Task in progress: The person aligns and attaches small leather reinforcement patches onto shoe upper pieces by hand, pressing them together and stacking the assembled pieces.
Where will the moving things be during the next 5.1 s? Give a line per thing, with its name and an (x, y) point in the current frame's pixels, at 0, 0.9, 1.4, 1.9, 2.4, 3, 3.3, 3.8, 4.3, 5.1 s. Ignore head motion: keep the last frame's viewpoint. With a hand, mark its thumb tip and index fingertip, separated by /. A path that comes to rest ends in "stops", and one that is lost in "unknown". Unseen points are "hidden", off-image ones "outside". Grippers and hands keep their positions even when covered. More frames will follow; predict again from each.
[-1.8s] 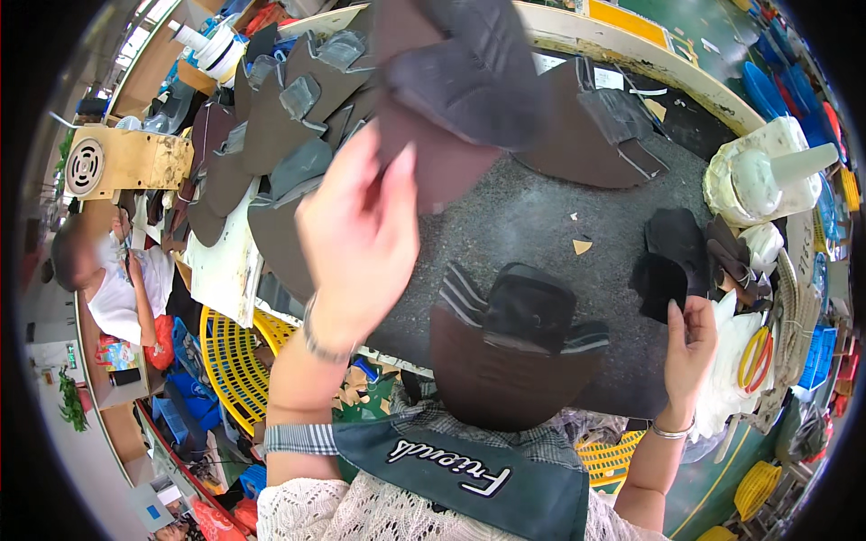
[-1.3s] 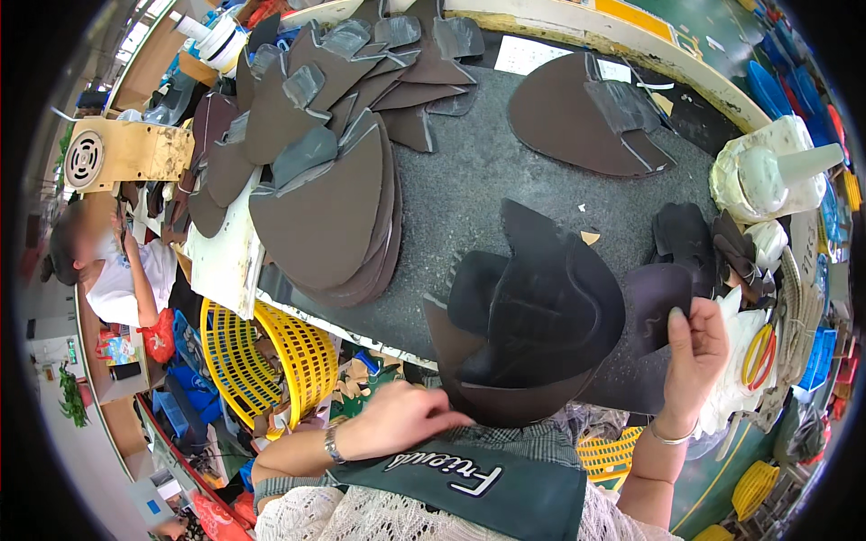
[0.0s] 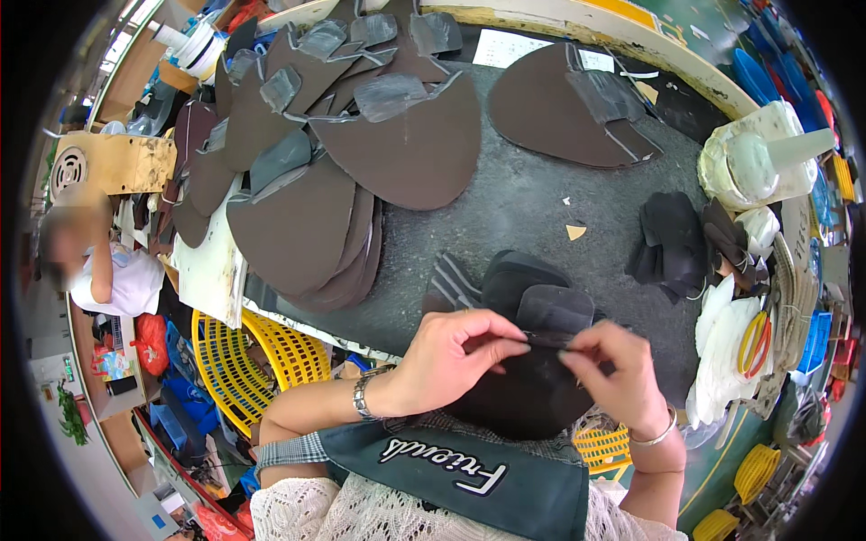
brown shoe upper: (521, 392) (521, 392) (347, 260) (290, 222) stops
brown shoe upper: (406, 156) (406, 156) (406, 156) (406, 156) (506, 330) (502, 368) stops
small black leather patch: (548, 342) (553, 307) (278, 153) (256, 164) stops
small black leather patch: hidden hidden hidden hidden (669, 219) (521, 319) (508, 334) (520, 287) hidden hidden
left hand: (512, 345)/(519, 341) (455, 309)/(445, 238) (267, 263)/(239, 216) (421, 243)/(459, 169) (483, 396)/(511, 379) (492, 337)/(501, 323) (481, 324)/(480, 319) (489, 271)/(458, 235) (530, 299)/(531, 251) (501, 322)/(467, 260)
right hand: (567, 357)/(574, 348) (639, 314)/(655, 291) (596, 348)/(603, 309) (683, 264)/(696, 242) (679, 245)/(688, 221) (536, 350)/(551, 312) (543, 327)/(542, 319) (549, 277)/(566, 257) (543, 262)/(524, 245) (555, 274)/(542, 245)

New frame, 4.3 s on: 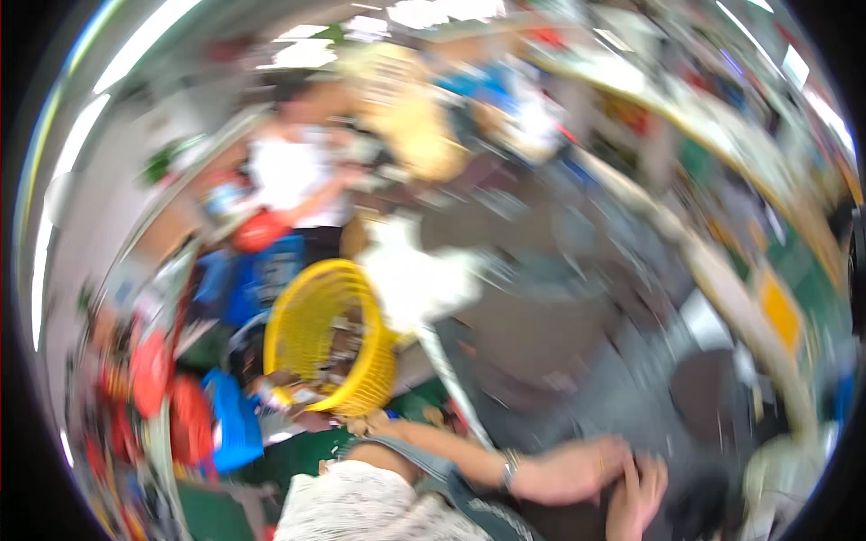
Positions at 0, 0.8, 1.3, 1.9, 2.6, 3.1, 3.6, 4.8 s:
brown shoe upper: (706, 395) (706, 395) (706, 395) (706, 395) (577, 506) (558, 525) (558, 525) hidden
brown shoe upper: hidden hidden hidden hidden (656, 433) (656, 433) (656, 433) (577, 510)
small black leather patch: hidden hidden hidden hidden (689, 492) (603, 508) (609, 483) hidden
left hand: (598, 491)/(624, 464) (592, 490)/(609, 444) unknown

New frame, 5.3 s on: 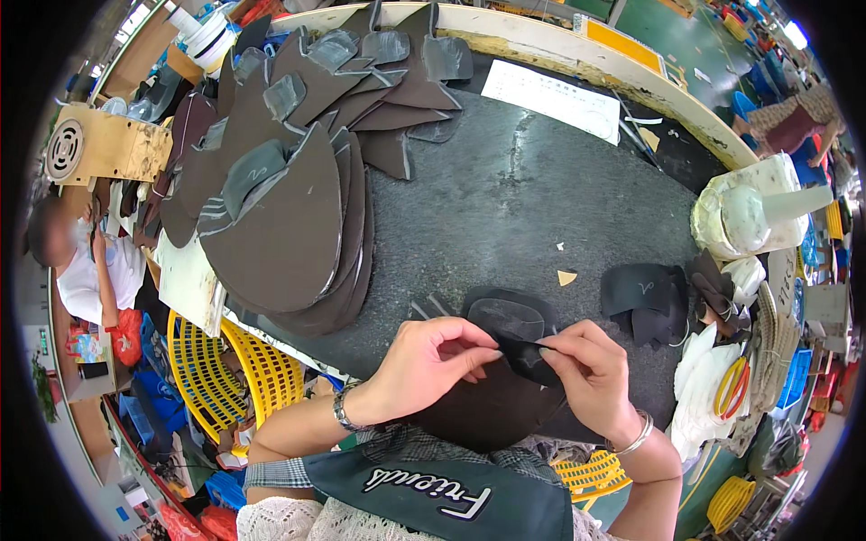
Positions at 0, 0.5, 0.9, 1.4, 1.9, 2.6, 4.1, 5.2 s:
brown shoe upper: (484, 408) (484, 408) (484, 408) (488, 397) (281, 264) stops
pile of brown shoe uppers: (338, 88) (338, 88) (338, 88) (338, 88) (338, 88) (343, 78) (565, 132) (549, 126)
brown shoe upper: (196, 179) (196, 179) (196, 179) (196, 179) (196, 179) (196, 179) (194, 116) hidden
brown shoe upper: (177, 223) (177, 223) (177, 223) (177, 223) (177, 223) (177, 223) (177, 223) (162, 211)
brown shoe upper: hidden hidden hidden hidden hidden hidden (503, 103) (481, 106)
small black leather patch: (525, 357) (508, 339) (507, 329) (520, 319) (259, 174) (276, 173) stops
left hand: (491, 382)/(489, 309) (482, 319)/(476, 290) (483, 310)/(466, 253) (503, 350)/(483, 283) (262, 211)/(226, 139) (383, 266)/(347, 195) (206, 140)/(192, 121) (186, 228)/(177, 211)
right hand: (547, 357)/(544, 343) (533, 333)/(546, 304) (529, 328)/(545, 306) (564, 313)/(574, 299) (551, 290)/(571, 244) (430, 93)/(370, 69) (644, 175)/(620, 122) (620, 227)/(613, 200)

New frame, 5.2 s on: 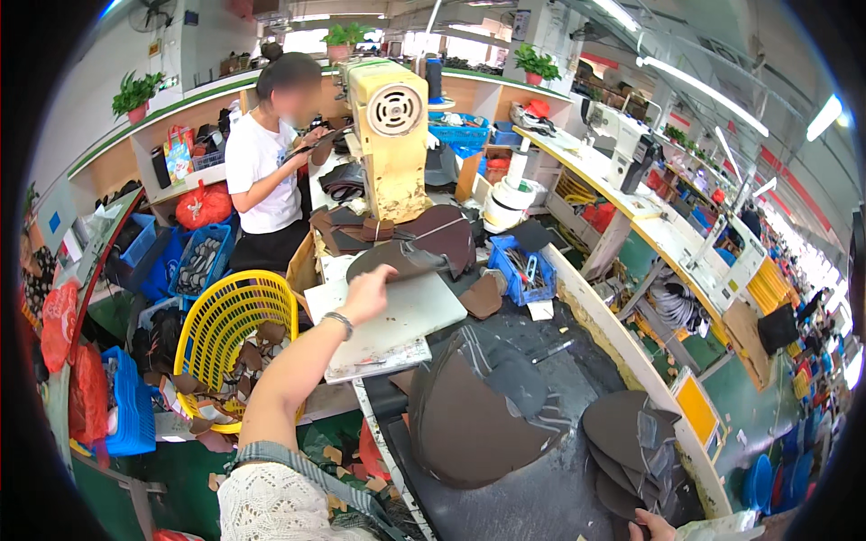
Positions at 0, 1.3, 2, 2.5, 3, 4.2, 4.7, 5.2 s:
pile of brown shoe uppers: (631, 453) (640, 481) stops
brown shoe upper: hidden (611, 489) (611, 489) (611, 489) (611, 489) outside outside outside
small black leather patch: hidden outside outside outside outside (524, 539) hidden hidden
left hand: (383, 286)/(390, 268) outside outside (514, 529)/(527, 499) (517, 534)/(538, 528) outside outside (515, 531)/(516, 524)
right hand: (634, 522)/(639, 508) outside outside outside outside outside outside outside/(560, 536)

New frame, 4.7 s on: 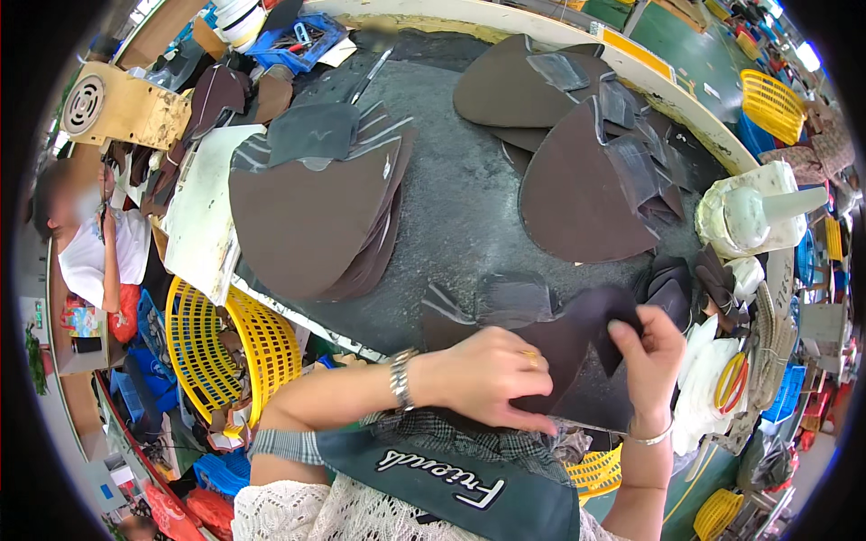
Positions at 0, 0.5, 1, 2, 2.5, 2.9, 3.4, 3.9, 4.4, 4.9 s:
brown shoe upper: (541, 354) (505, 377) (505, 377) (505, 377) (505, 377) hidden hidden hidden hidden hidden
brown shoe upper: (575, 199) (575, 199) (575, 199) (586, 196) (532, 363) (557, 367) (557, 367) (557, 367) hidden hidden
brown shoe upper: (505, 87) (505, 87) (505, 87) (505, 87) (505, 87) (505, 87) (505, 87) (551, 142) (518, 385) (518, 385)
small black leather patch: (606, 322) (515, 306) (509, 301) (517, 304) hidden hidden hidden hidden hidden hidden
small black leather patch: hidden hidden hidden (658, 317) (592, 334) (573, 338) (575, 322) (558, 316) hidden hidden
small black leather patch: hidden hidden hidden hidden hidden (673, 290) (673, 290) (669, 289) (550, 367) (535, 314)
left hand: (535, 417)/(534, 385) (489, 303)/(484, 292) (486, 293)/(463, 255) (517, 238)/(540, 212) (498, 432)/(498, 399) (558, 320)/(557, 289) (550, 294)/(552, 245) (510, 191)/(531, 168) (532, 375)/(530, 323) (506, 297)/(485, 251)
right hand: (605, 331)/(610, 319) (547, 296)/(557, 273) (541, 300)/(555, 280) (669, 311)/(680, 300) (625, 327)/(622, 317) (586, 353)/(598, 335) (529, 381)/(549, 338) (662, 319)/(674, 291) (582, 356)/(587, 344) (560, 319)/(577, 298)

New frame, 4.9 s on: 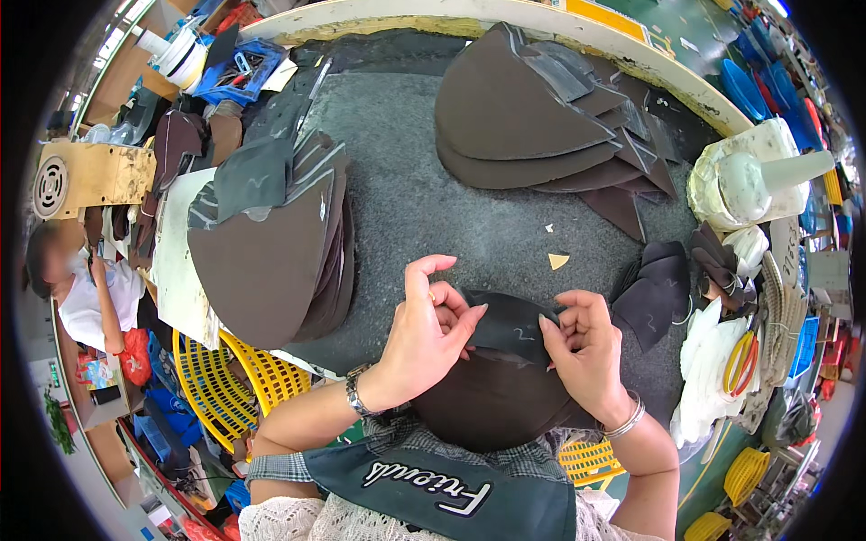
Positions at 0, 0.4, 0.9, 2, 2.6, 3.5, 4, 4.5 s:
brown shoe upper: (503, 105) (503, 105) (546, 187) (484, 403) (484, 403) (272, 238) stops
brown shoe upper: hidden hidden (529, 89) (529, 89) (529, 89) (529, 89) (515, 93) (464, 316)
small black leather patch: (644, 314) (644, 314) (665, 314) (504, 329) (522, 325) hidden hidden hidden
left hand: (480, 311)/(452, 266) (497, 261)/(502, 198) (493, 271)/(512, 240) (468, 313)/(445, 278) (427, 340)/(437, 286) (295, 254)/(179, 221) (528, 114)/(526, 116) (528, 374)/(532, 347)
right hand: (543, 325)/(559, 300) (625, 306)/(644, 292) (658, 324)/(668, 313) (533, 327)/(554, 303) (596, 357)/(587, 317) (662, 314)/(675, 287) (656, 271)/(671, 255) (662, 295)/(682, 276)

